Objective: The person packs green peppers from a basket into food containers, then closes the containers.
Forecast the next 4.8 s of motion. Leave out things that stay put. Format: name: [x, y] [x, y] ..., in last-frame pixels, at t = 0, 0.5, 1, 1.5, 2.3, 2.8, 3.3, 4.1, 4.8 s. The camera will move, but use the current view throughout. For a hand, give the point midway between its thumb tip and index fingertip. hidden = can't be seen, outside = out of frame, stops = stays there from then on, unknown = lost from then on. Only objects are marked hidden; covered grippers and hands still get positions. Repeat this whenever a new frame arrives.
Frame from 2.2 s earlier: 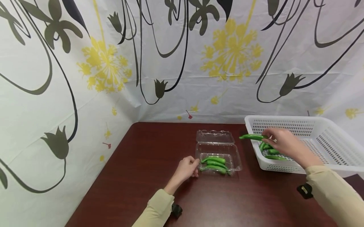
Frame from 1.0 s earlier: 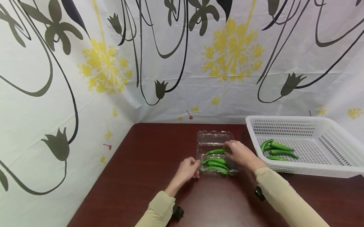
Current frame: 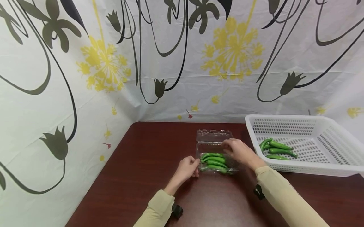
green pepper: [277, 157] [277, 157] [277, 157] [277, 157] [277, 157] [277, 155] [277, 154] [266, 135] [247, 134]
right hand: [227, 149] [243, 140] [261, 140] [273, 146] [284, 157] unknown

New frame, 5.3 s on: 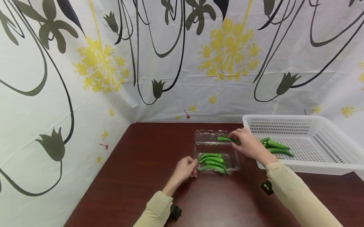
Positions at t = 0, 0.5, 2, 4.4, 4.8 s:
green pepper: [229, 139] [217, 146] [215, 152] stops
green pepper: hidden hidden hidden [271, 152] [271, 144]
right hand: [234, 141] [223, 148] [229, 144] [283, 155] [282, 147]

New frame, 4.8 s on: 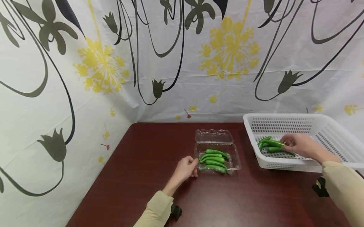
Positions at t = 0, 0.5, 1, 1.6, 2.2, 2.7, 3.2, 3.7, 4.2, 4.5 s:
green pepper: [272, 143] [259, 135] [238, 137] [217, 152] [215, 161] stops
right hand: [284, 146] [271, 137] [250, 140] [229, 152] [224, 161] [222, 164] [225, 158] [238, 146] [256, 139] [267, 142]

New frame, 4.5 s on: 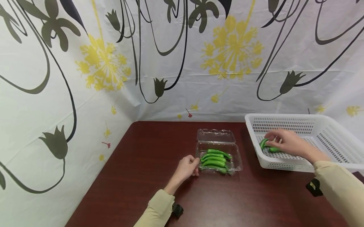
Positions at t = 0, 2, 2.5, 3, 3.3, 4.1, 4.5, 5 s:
green pepper: hidden hidden hidden [276, 149] [275, 142] [250, 136] [230, 140] [214, 152]

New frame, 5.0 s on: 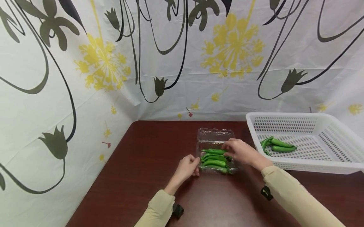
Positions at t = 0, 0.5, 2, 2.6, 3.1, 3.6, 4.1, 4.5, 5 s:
green pepper: hidden hidden hidden hidden hidden hidden [276, 151] [278, 141] [260, 136]
right hand: [226, 153] [224, 156] [259, 136] [284, 153] [292, 159] unknown

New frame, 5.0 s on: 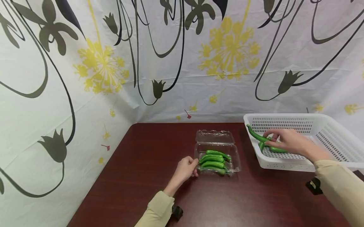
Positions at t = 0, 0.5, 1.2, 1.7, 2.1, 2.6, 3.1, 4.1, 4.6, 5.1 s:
green pepper: [258, 136] [236, 135] [216, 148] [215, 152] stops
green pepper: [277, 143] [277, 143] [277, 143] [277, 143] [277, 143] [277, 143] [277, 143] [276, 143] [273, 137] [270, 131]
right hand: [268, 142] [247, 141] [227, 150] [227, 153] [228, 148] [241, 135] [263, 131] [283, 147] unknown

